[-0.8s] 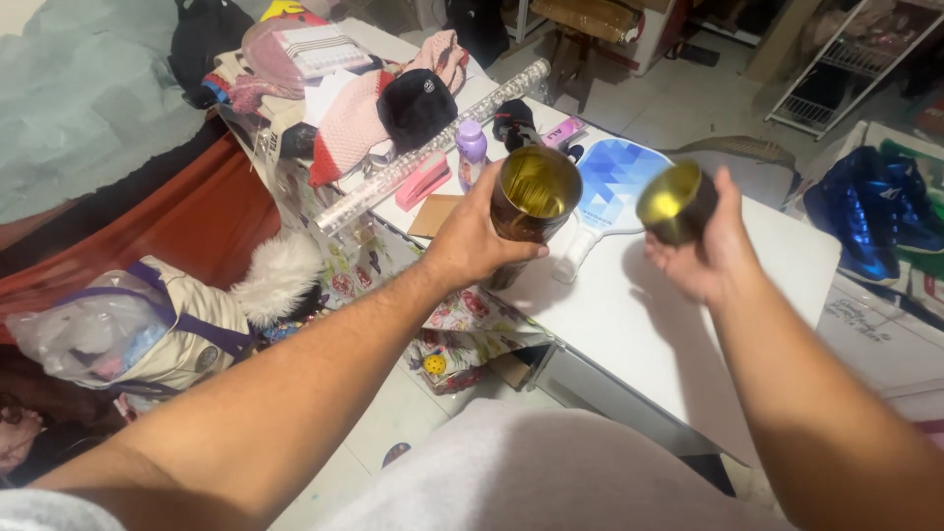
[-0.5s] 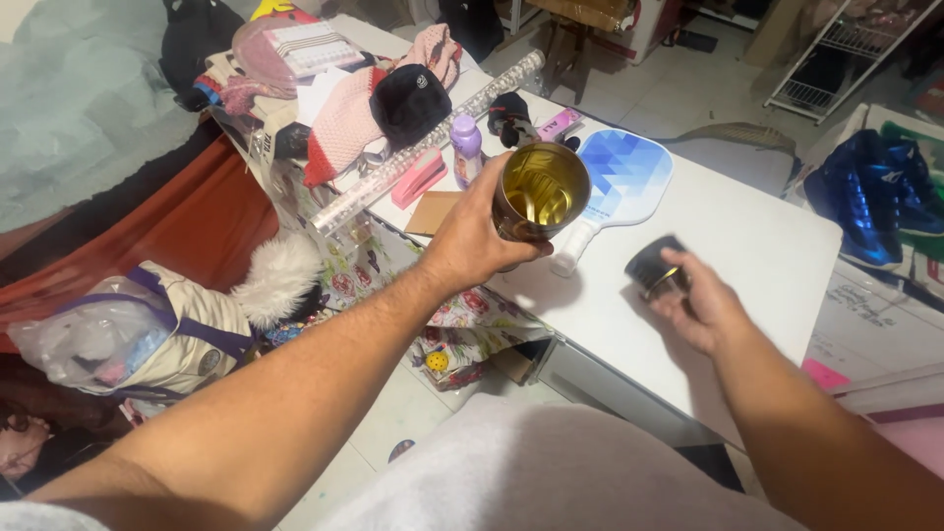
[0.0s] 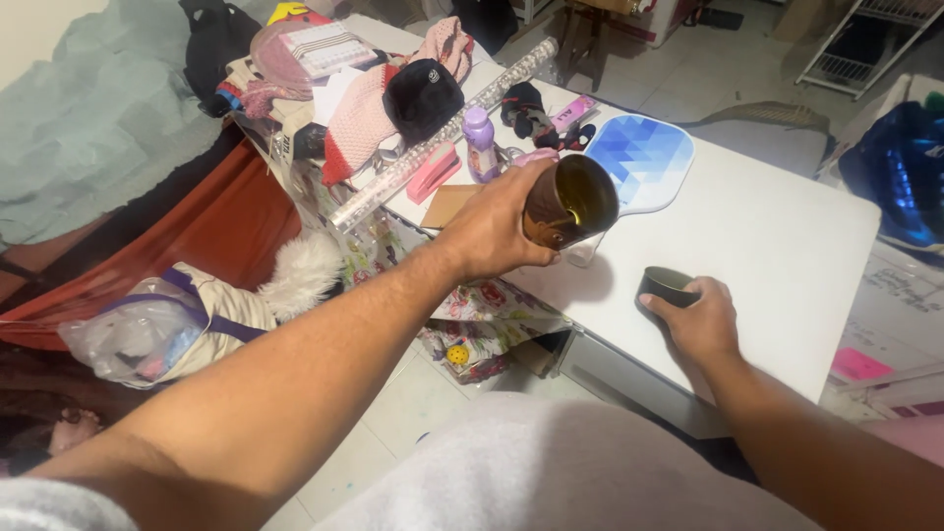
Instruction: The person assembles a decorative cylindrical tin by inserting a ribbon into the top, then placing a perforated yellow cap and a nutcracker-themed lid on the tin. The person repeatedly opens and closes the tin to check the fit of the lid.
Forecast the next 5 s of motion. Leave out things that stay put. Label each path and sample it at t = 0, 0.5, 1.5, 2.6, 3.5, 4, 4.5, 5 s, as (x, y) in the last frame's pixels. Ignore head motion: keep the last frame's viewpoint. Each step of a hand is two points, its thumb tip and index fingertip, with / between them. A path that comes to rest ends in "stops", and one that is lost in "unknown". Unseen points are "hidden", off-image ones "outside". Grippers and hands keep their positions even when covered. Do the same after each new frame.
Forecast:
tall decorative cylindrical tin: (565, 207) (586, 198) (547, 98) (592, 189) (518, 164) (499, 177) (517, 182) (536, 183)
black tin lid with gold interior: (667, 292) (670, 289) hidden (661, 288) (661, 288) (661, 288) (643, 296) (656, 156)
yellow perforated ball: hidden hidden hidden (683, 141) (609, 185) (564, 191) (565, 209) (565, 209)
left hand: (553, 260)/(555, 156) (567, 251)/(579, 150) (600, 235)/(627, 184) (582, 243)/(605, 145) (550, 181)/(493, 95) (527, 206)/(460, 122) (541, 209)/(492, 126) (558, 202)/(521, 111)
right hand: (645, 298)/(680, 294) (660, 306)/(687, 286) (662, 194)/(626, 179) (731, 111)/(681, 133) (594, 207)/(627, 173) (556, 215)/(578, 180) (633, 316)/(668, 271) (700, 120)/(680, 150)

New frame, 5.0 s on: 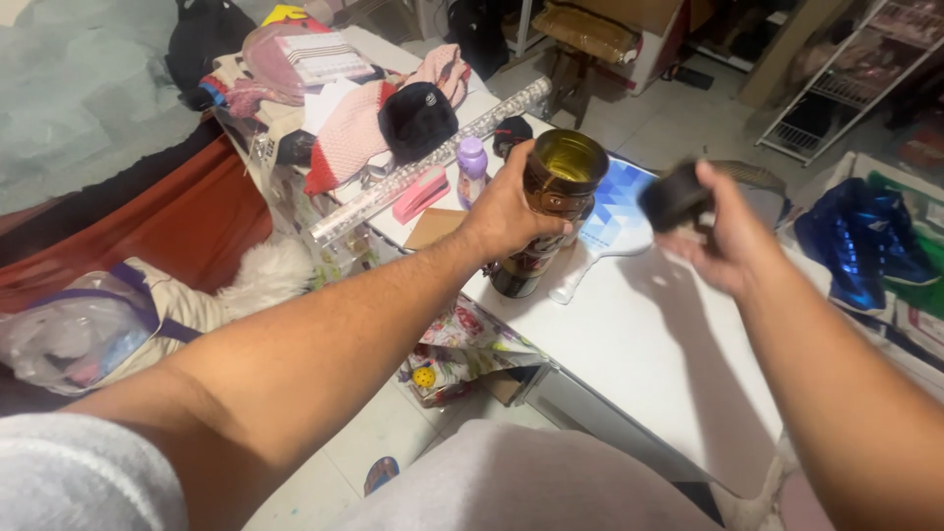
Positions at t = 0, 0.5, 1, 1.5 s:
tall decorative cylindrical tin: (549, 211) (563, 199) (570, 175) (564, 191)
black tin lid with gold interior: (674, 198) (695, 73) (714, 11) (638, 95)
left hand: (569, 231)/(540, 140) (580, 225)/(569, 116) (595, 200)/(565, 78) (606, 207)/(579, 85)
right hand: (704, 168)/(679, 193) (721, 54)/(709, 36) (719, 23)/outside (632, 117)/(693, 44)

